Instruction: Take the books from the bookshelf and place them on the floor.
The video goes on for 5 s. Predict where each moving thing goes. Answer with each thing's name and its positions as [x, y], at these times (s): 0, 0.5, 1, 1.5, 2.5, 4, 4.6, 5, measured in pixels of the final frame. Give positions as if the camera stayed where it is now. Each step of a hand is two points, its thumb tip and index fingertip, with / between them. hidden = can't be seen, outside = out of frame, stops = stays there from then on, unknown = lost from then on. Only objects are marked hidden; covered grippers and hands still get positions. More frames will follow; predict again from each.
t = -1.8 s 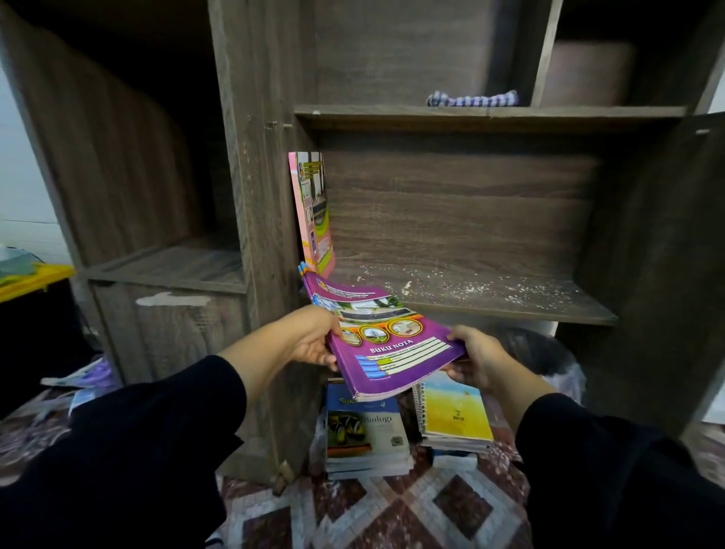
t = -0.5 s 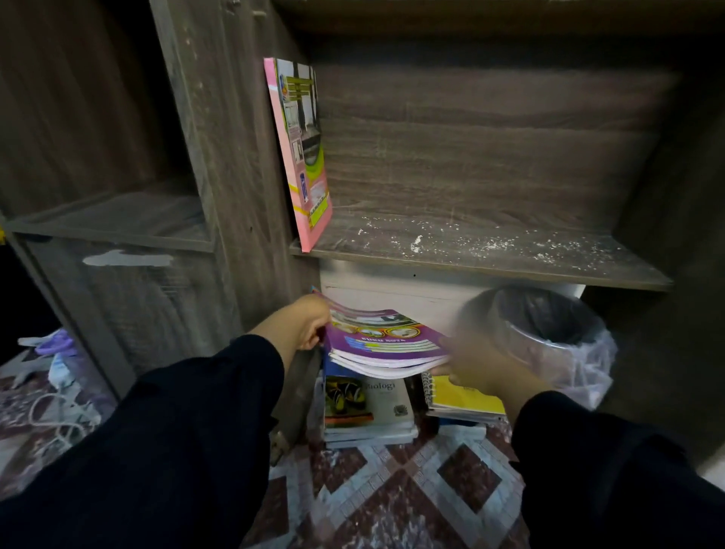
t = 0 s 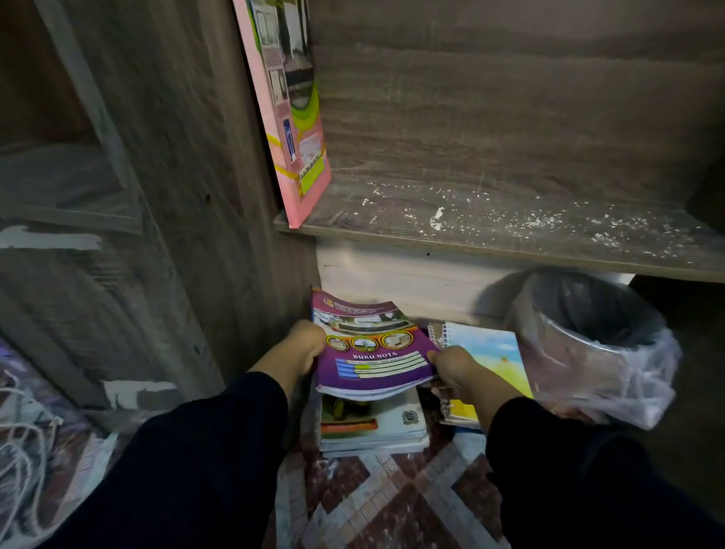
stack of purple notebooks: [367, 345] [364, 360] [377, 405] stops
pink and green book: [290, 102] [290, 102] [290, 102] [287, 95] [395, 294] [378, 356] [363, 368] [361, 349]
left hand: [323, 339]/[336, 340] [330, 357]/[334, 359] [280, 232]/[271, 212] [292, 168]/[275, 142] [432, 380]/[426, 349] [340, 365]/[347, 362] [342, 349]/[336, 346] [398, 253]/[399, 254]
right hand: [431, 355]/[427, 365] [421, 371]/[420, 370] [462, 323]/[457, 334] [488, 241]/[477, 242] [553, 253]/[528, 248] [483, 259]/[485, 266] [488, 245]/[491, 257] [506, 229]/[497, 236]

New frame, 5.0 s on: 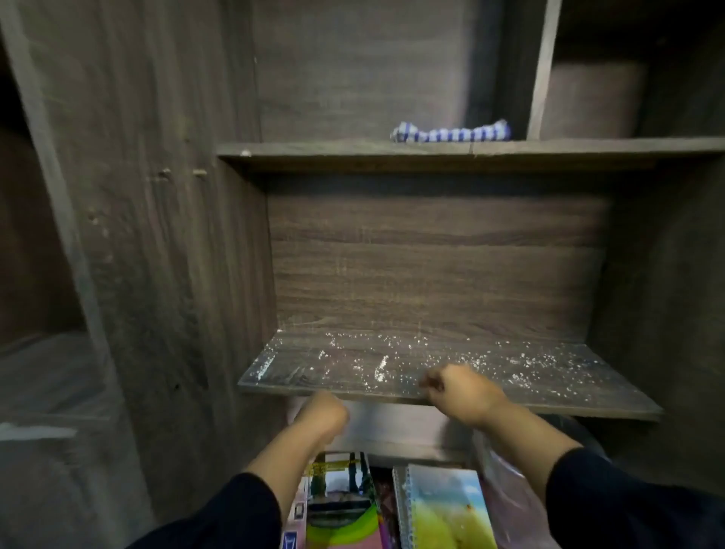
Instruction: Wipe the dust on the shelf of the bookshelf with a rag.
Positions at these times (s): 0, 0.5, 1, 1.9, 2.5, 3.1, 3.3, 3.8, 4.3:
blue and white checkered rag: [451, 134] [451, 134] [451, 136] [415, 310] [304, 307] [415, 343] [363, 308] [294, 340] [371, 322]
left hand: [342, 411]/[345, 409] [388, 164]/[393, 170] [404, 124]/[411, 117] [395, 304]/[393, 296] [318, 325]/[313, 320] [393, 349]/[399, 338] [348, 312]/[357, 298] [312, 342]/[302, 335] [354, 328]/[368, 316]
right hand: [425, 386]/[423, 390] [466, 168]/[459, 170] [492, 127]/[493, 126] [466, 270]/[464, 276] [439, 342]/[434, 342] [461, 346]/[457, 348] [464, 339]/[459, 341] [455, 344]/[452, 347] [448, 356]/[444, 359]

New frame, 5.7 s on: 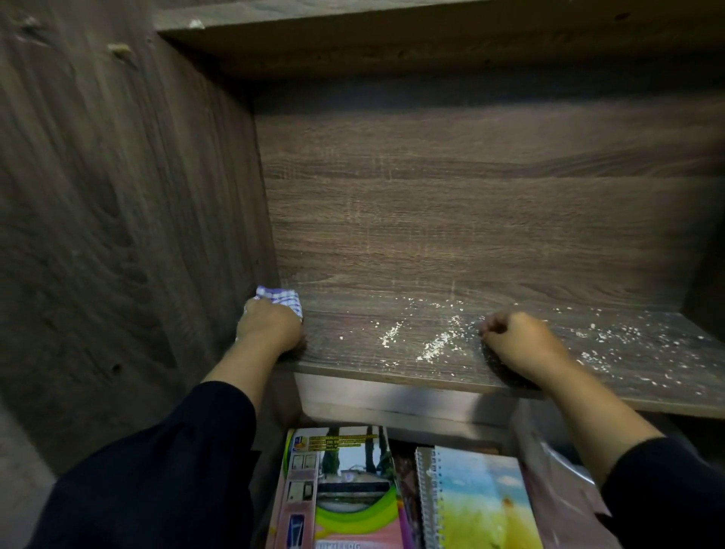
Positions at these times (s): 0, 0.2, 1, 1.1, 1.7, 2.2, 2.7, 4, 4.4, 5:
blue and white checkered rag: [279, 301] [287, 295] [267, 280] [292, 286] [366, 287] [306, 290] [305, 291] [272, 312] [375, 323] [343, 259]
left hand: [285, 322]/[269, 310] [293, 313]/[283, 315] [307, 280]/[284, 264] [301, 306]/[284, 285] [355, 285]/[360, 277] [303, 305]/[285, 289] [304, 296]/[278, 278] [293, 320]/[280, 311] [411, 344]/[366, 306] [373, 257]/[359, 249]
right hand: [487, 333]/[478, 334] [487, 331]/[476, 332] [465, 320]/[449, 314] [465, 322]/[450, 318] [490, 321]/[476, 316] [492, 319]/[477, 316] [503, 326]/[491, 320] [498, 317]/[481, 311] [549, 323]/[532, 318] [639, 340]/[614, 327]

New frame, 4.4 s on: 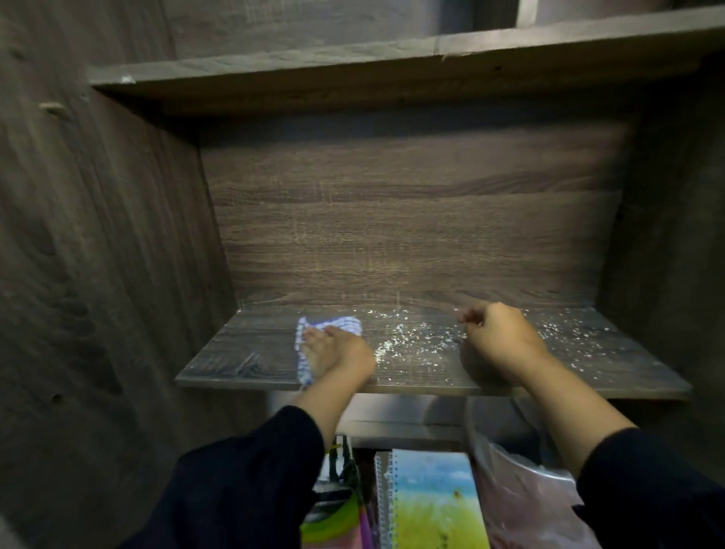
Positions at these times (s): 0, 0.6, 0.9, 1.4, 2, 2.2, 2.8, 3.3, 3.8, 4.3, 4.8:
blue and white checkered rag: [323, 336] [287, 279] [250, 324] [420, 313] [282, 327] [341, 315] [487, 305] [476, 294] [404, 326] [420, 308] [440, 311]
left hand: [356, 354]/[315, 321] [315, 275]/[303, 269] [294, 313]/[285, 311] [427, 305]/[436, 288] [312, 321]/[282, 327] [375, 313]/[346, 303] [485, 297]/[473, 301] [464, 281]/[459, 274] [443, 346]/[420, 314] [453, 318]/[439, 304] [463, 321]/[455, 304]
right hand: [470, 326]/[458, 323] [543, 336]/[525, 325] [562, 333]/[549, 326] [544, 329]/[528, 324] [560, 349]/[551, 340] [568, 341]/[552, 335] [589, 338]/[572, 334] [600, 339]/[582, 335] [615, 335]/[595, 331] [611, 339]/[600, 338] [623, 351]/[622, 358]

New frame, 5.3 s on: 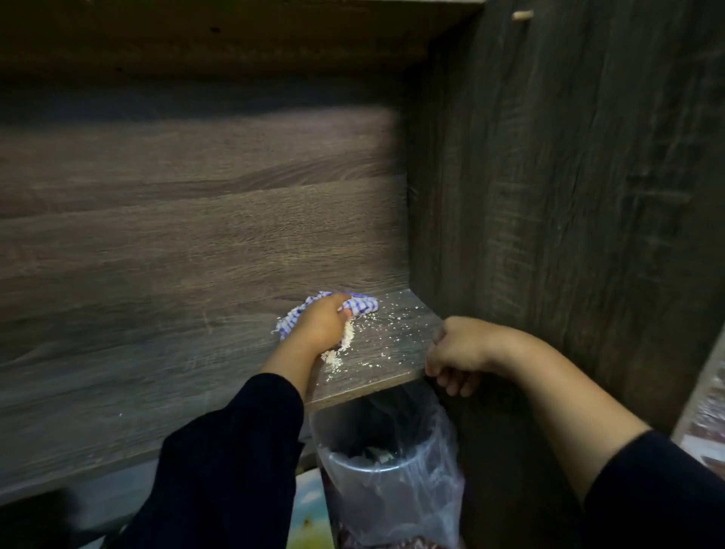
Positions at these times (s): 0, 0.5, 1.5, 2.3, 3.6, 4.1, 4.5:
blue and white checkered rag: [334, 306] [369, 301] [376, 301] [347, 285] [264, 306] [265, 347] [353, 316]
trash bin with plastic liner: [387, 466] [387, 466] [387, 462] [385, 468] [391, 477] [390, 483] [415, 482]
left hand: [347, 307]/[344, 295] [365, 290]/[366, 283] [377, 296]/[376, 286] [328, 289]/[355, 274] [310, 315]/[319, 294] [309, 346]/[287, 327] [388, 318]/[378, 300]
right hand: [433, 370]/[432, 374] [434, 420]/[438, 425] [432, 458]/[434, 450] [427, 462]/[426, 433] [434, 418]/[432, 417] [443, 420]/[436, 420] [460, 429]/[453, 426]

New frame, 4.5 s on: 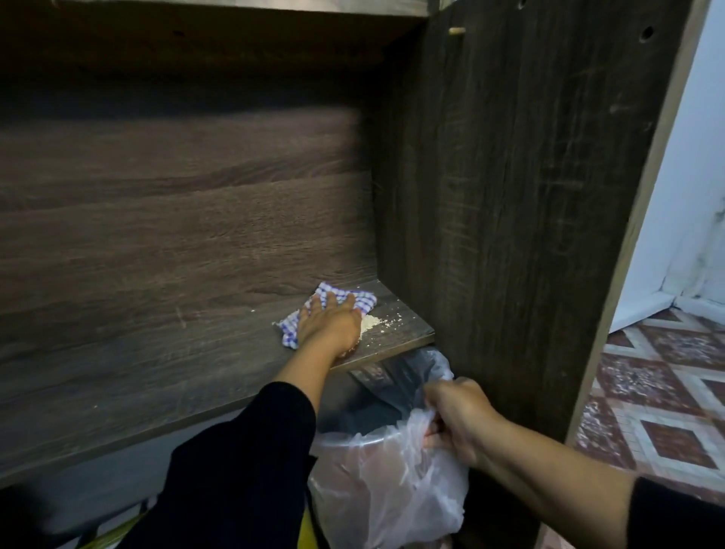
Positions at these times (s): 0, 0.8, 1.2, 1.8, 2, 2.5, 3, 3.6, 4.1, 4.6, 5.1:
blue and white checkered rag: [325, 306] [351, 305] [315, 297] [379, 295] [395, 315] [350, 276] [367, 337] [170, 343] [386, 330] [379, 311] [308, 316]
trash bin with plastic liner: [385, 453] [386, 453] [384, 438] [383, 428] [383, 435] [383, 443] [391, 444] [381, 441] [390, 450] [399, 447] [377, 440]
left hand: [357, 305]/[349, 290] [339, 294]/[346, 286] [348, 305]/[339, 289] [382, 310]/[395, 299] [393, 333]/[411, 323] [333, 285]/[347, 264] [373, 350]/[382, 330] [212, 350]/[201, 335] [394, 341]/[411, 328] [403, 328]/[413, 313] [322, 301]/[319, 297]
right hand: [423, 401]/[418, 399] [435, 402]/[430, 400] [428, 394]/[426, 393] [423, 394]/[418, 387] [427, 397]/[422, 389] [433, 397]/[430, 394] [435, 397]/[433, 396] [434, 395]/[431, 398] [434, 397]/[432, 395] [432, 396]/[429, 393] [424, 386]/[419, 385]

